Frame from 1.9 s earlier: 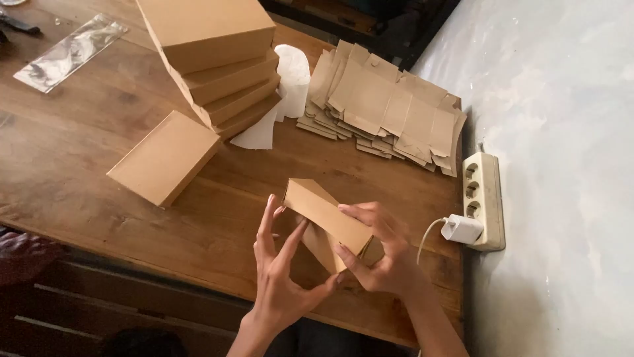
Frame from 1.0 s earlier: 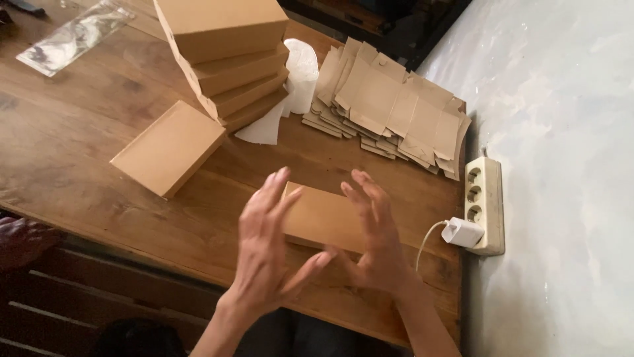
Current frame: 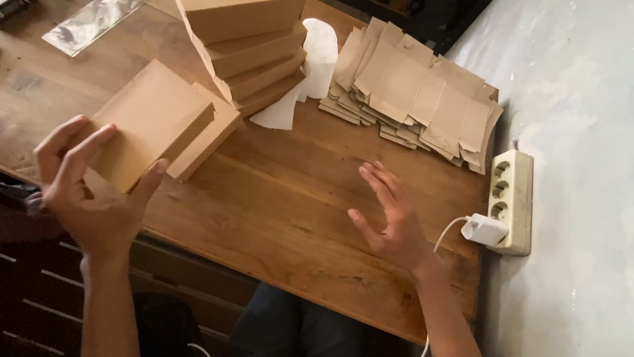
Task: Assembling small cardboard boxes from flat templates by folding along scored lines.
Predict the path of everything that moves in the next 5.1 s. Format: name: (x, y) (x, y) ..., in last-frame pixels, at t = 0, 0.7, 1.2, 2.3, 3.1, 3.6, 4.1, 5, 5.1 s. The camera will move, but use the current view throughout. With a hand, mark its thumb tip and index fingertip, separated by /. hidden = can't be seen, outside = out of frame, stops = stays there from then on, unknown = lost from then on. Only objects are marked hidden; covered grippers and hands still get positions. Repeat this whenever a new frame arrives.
folded brown cardboard box: (144, 124) (181, 117) stops
flat cardboard box template: (426, 93) (426, 93) (426, 93) (427, 94) (464, 159) (357, 263) (361, 253) stops
left hand: (161, 161)/(110, 131) (195, 143)/(151, 117) (205, 144)/(136, 110) (414, 120)/(416, 121) (418, 183)/(415, 187) (334, 311)/(348, 308) (347, 238)/(361, 211) (345, 273)/(355, 209) (345, 281)/(355, 210)
right hand: (351, 213)/(361, 170) (350, 210)/(359, 170) (343, 216)/(352, 175) (351, 215)/(357, 180) (356, 211)/(364, 181) (483, 200)/(471, 178) (331, 278)/(364, 234) (352, 277)/(386, 231) (360, 278)/(394, 232)

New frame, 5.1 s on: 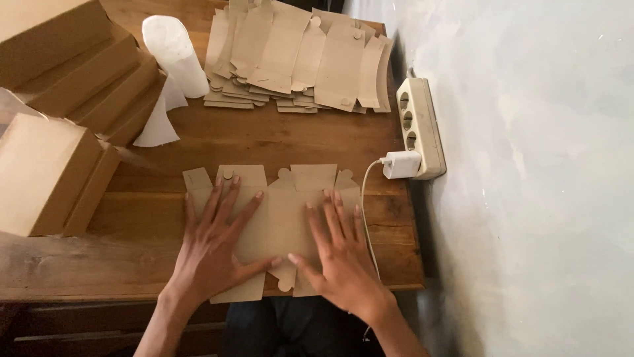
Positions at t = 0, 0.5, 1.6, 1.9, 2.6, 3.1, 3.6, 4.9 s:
flat cardboard box template: (275, 230) (275, 223) (266, 233) (262, 241) (268, 234) (273, 233) (251, 240) (247, 232)
left hand: (280, 263)/(262, 194) (284, 276)/(269, 187) (272, 279)/(270, 191) (242, 287)/(217, 207) (251, 210)/(226, 172) (257, 251)/(222, 195) (229, 266)/(210, 225) (291, 272)/(284, 215)
right hand: (290, 256)/(305, 200) (292, 253)/(307, 195) (292, 253)/(312, 192) (290, 273)/(307, 221) (301, 263)/(312, 229) (345, 271)/(367, 241) (311, 271)/(320, 249) (331, 274)/(343, 245)

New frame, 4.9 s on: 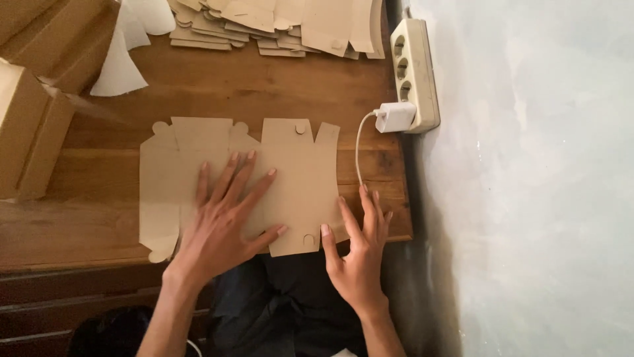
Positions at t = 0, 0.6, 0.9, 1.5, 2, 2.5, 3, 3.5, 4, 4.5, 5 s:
left hand: (285, 228)/(275, 170) (277, 210)/(273, 166) (290, 222)/(292, 150) (303, 241)/(301, 146) (303, 239)/(298, 145) (306, 238)/(295, 154) (305, 225)/(289, 171) (302, 214)/(288, 170) (298, 214)/(289, 171) stops
right hand: (325, 228)/(336, 199) (305, 225)/(301, 192) (305, 221)/(299, 189) (325, 210)/(338, 172) (309, 214)/(336, 168) (304, 169)/(325, 133) (306, 151)/(324, 117) (313, 215)/(325, 177) (307, 158)/(320, 124) (308, 160)/(321, 126) (311, 215)/(323, 176)

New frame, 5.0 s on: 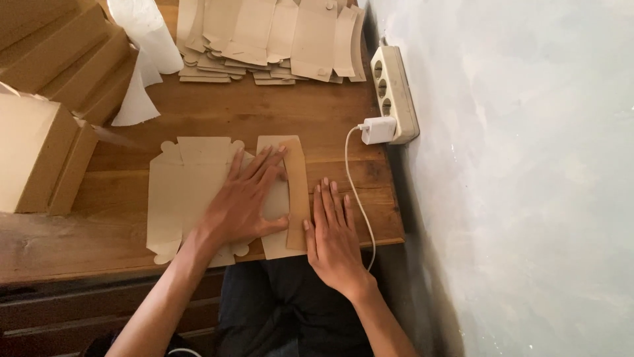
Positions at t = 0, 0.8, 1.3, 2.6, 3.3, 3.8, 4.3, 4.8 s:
flat cardboard box template: (233, 198) (235, 200) (232, 199) (235, 198) (236, 199) (236, 199) (232, 201) (220, 176)
left hand: (290, 222)/(284, 183) (291, 222)/(283, 183) (291, 220)/(283, 183) (291, 220)/(283, 181) (289, 219)/(283, 180) (291, 220)/(283, 181) (263, 185)/(255, 148) (33, 337)/(77, 250)
right hand: (306, 221)/(315, 186) (296, 154)/(309, 125) (303, 213)/(312, 179) (298, 175)/(307, 144) (302, 200)/(307, 168) (299, 155)/(306, 126) (313, 200)/(295, 186) (320, 178)/(325, 178)

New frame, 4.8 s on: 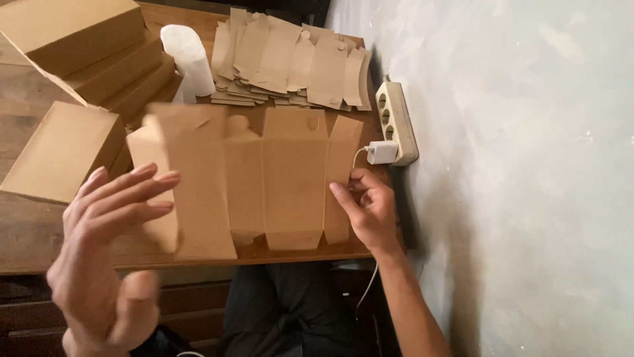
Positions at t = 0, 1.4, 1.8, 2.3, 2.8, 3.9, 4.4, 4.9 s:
flat cardboard box template: (248, 180) (253, 205) stops
left hand: (141, 268)/(161, 216) (305, 227)/(307, 194) (304, 227)/(307, 195) (305, 226)/(306, 193) (307, 227)/(282, 181) (304, 220)/(294, 186) stops
right hand: (334, 187)/(337, 187) (315, 220)/(324, 191) (312, 179)/(322, 153) (313, 200)/(320, 173) (313, 234)/(320, 202) (312, 201)/(321, 173) (313, 222)/(322, 192) (310, 175)/(319, 151)

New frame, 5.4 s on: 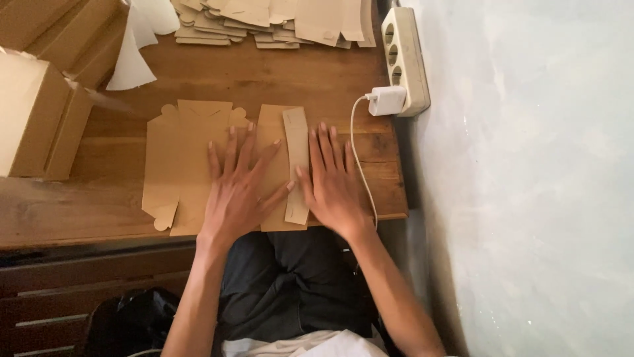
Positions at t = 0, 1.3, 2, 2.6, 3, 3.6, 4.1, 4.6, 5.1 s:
flat cardboard box template: (232, 167) (230, 167) (230, 169) (233, 172) (229, 175) (272, 142) stops
left hand: (294, 184)/(278, 145) (291, 184)/(277, 146) (290, 184)/(276, 147) (260, 179)/(263, 141) (215, 195)/(216, 153) (298, 218)/(301, 179) (291, 224)/(288, 196) (297, 202)/(289, 177) (298, 201)/(290, 167)
right hand: (299, 169)/(311, 133) (299, 148)/(307, 114) (303, 174)/(311, 142) (316, 189)/(305, 186) (318, 196)/(318, 186) (300, 190)/(300, 196) (323, 215)/(322, 195) (303, 211)/(324, 180) (306, 182)/(333, 150)

